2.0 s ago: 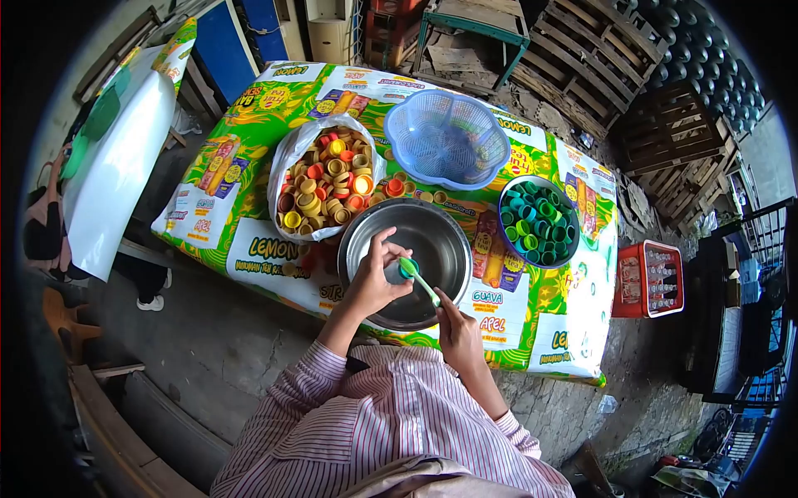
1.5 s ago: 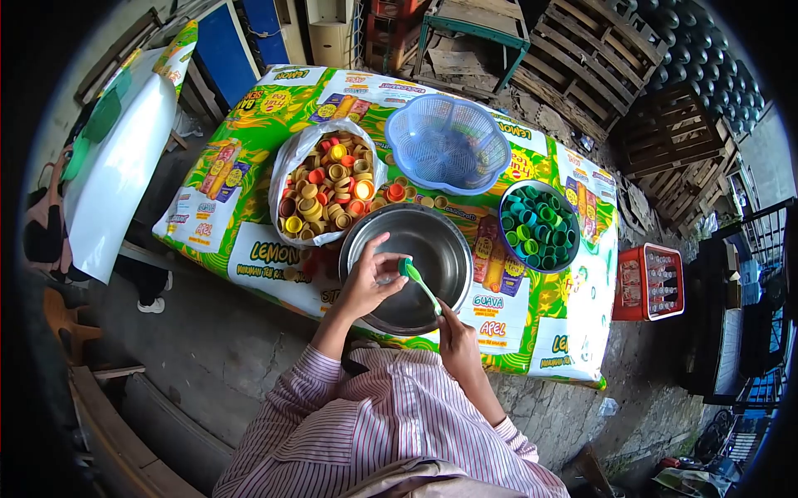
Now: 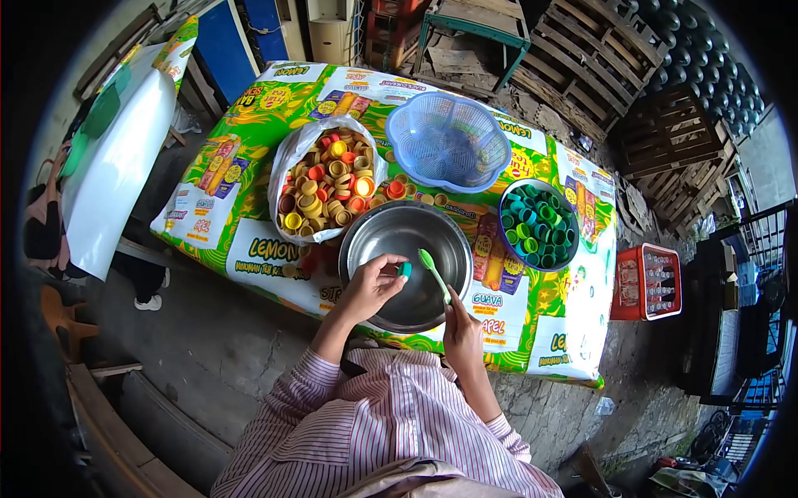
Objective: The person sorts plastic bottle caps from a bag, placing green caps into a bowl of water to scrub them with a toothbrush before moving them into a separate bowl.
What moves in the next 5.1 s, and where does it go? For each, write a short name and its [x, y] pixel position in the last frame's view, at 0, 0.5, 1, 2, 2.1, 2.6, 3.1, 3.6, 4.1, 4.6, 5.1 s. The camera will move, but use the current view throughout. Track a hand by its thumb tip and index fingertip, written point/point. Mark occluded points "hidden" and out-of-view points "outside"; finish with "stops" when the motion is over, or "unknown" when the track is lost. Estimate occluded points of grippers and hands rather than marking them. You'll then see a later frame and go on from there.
green and white toothbrush: [438, 278] [426, 288] [442, 283] [439, 281] [421, 292] [451, 265] [504, 230] [570, 224] [559, 229] [382, 132] [382, 117]
teal bottle cap: [404, 269] [408, 266] [411, 260] [405, 271] [407, 271] [412, 283] [485, 255] hidden hidden hidden hidden
left hand: [404, 277]/[407, 260] [398, 264]/[408, 266] [395, 255]/[412, 263] [406, 282]/[368, 222] [407, 283]/[368, 221] [412, 293]/[388, 229] [421, 311]/[395, 244] [357, 286]/[325, 246] [315, 273]/[291, 248] [284, 189]/[267, 185] [258, 167]/[262, 172]
right hand: [446, 311]/[448, 290] [437, 320]/[440, 297] [450, 318]/[453, 294] [450, 313]/[450, 293] [441, 319]/[439, 298] [440, 298]/[448, 288] [479, 261]/[490, 257] [544, 246]/[563, 236] [526, 244]/[530, 245] [375, 168]/[388, 159] [370, 149]/[380, 145]

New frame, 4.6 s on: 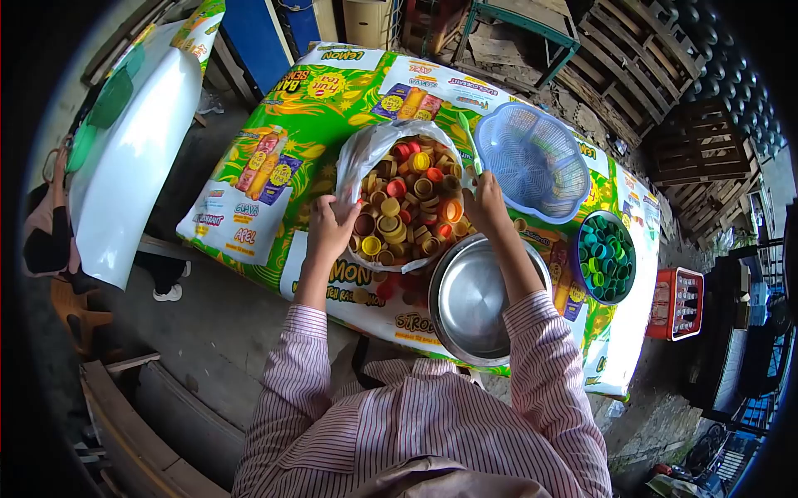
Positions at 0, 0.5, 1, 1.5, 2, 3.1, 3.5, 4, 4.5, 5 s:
green and white toothbrush: [474, 149] [472, 131] [480, 87] [447, 98] [455, 140] [566, 250] [582, 286] [588, 300] [590, 307] [553, 303]
green bottle cap: hidden hidden hidden hidden hidden [411, 186] [451, 306] [490, 297] [494, 297] [511, 297]
white plastic bag of bottle caps: [404, 197] [393, 190] [388, 190] [378, 194] [387, 196] [394, 201] stops
left hand: [358, 206]/[332, 197] [324, 177]/[328, 181] [341, 186]/[333, 193] [346, 191]/[327, 183] [426, 222]/[418, 201] [409, 194]/[408, 187] [458, 317]/[455, 290] [487, 306]/[495, 290] [491, 307]/[499, 291] [504, 298]/[510, 296]
right hand: [464, 190]/[478, 181] [458, 167]/[468, 163] [450, 130]/[458, 130] [434, 145]/[444, 142] [454, 187]/[465, 169] [509, 275]/[525, 270] [542, 311]/[548, 310] [552, 332]/[560, 329] [556, 340]/[565, 336] [553, 337]/[549, 336]

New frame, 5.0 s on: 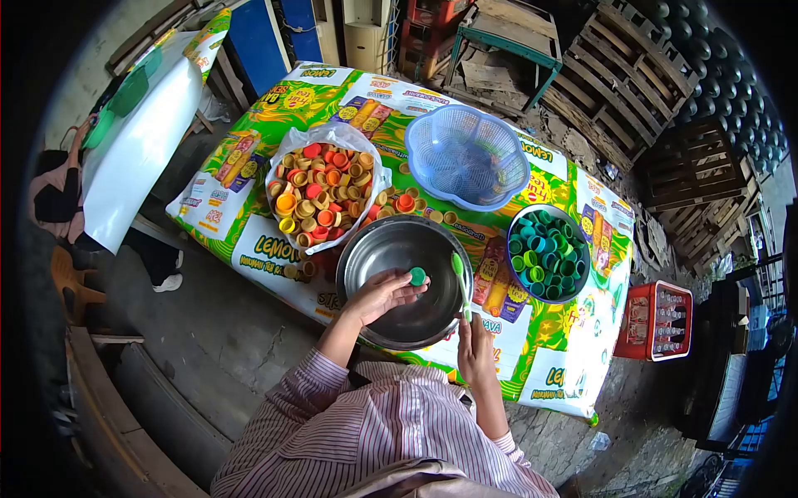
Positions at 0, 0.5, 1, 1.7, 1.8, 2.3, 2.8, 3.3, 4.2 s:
green and white toothbrush: [464, 286] [424, 294] [426, 283] [439, 294] [448, 278] [434, 280] [424, 293] stops
green bottle cap: [416, 276] [408, 269] [410, 271] [423, 280] [422, 285] [408, 284] [399, 280] [406, 273] [398, 279]
left hand: [407, 276]/[416, 275] [396, 272]/[408, 271] [398, 271]/[409, 272] [412, 283]/[421, 278] [414, 289]/[423, 284] [408, 295]/[394, 271] [405, 288]/[372, 239] [396, 282]/[395, 254] [385, 268]/[398, 283]
right hand: [462, 322]/[461, 323] [439, 327]/[444, 296] [440, 318]/[441, 288] [459, 323]/[454, 292] [463, 312]/[462, 282] [453, 313]/[449, 283] [444, 325]/[438, 297] [446, 323]/[440, 294] [439, 325]/[437, 295]

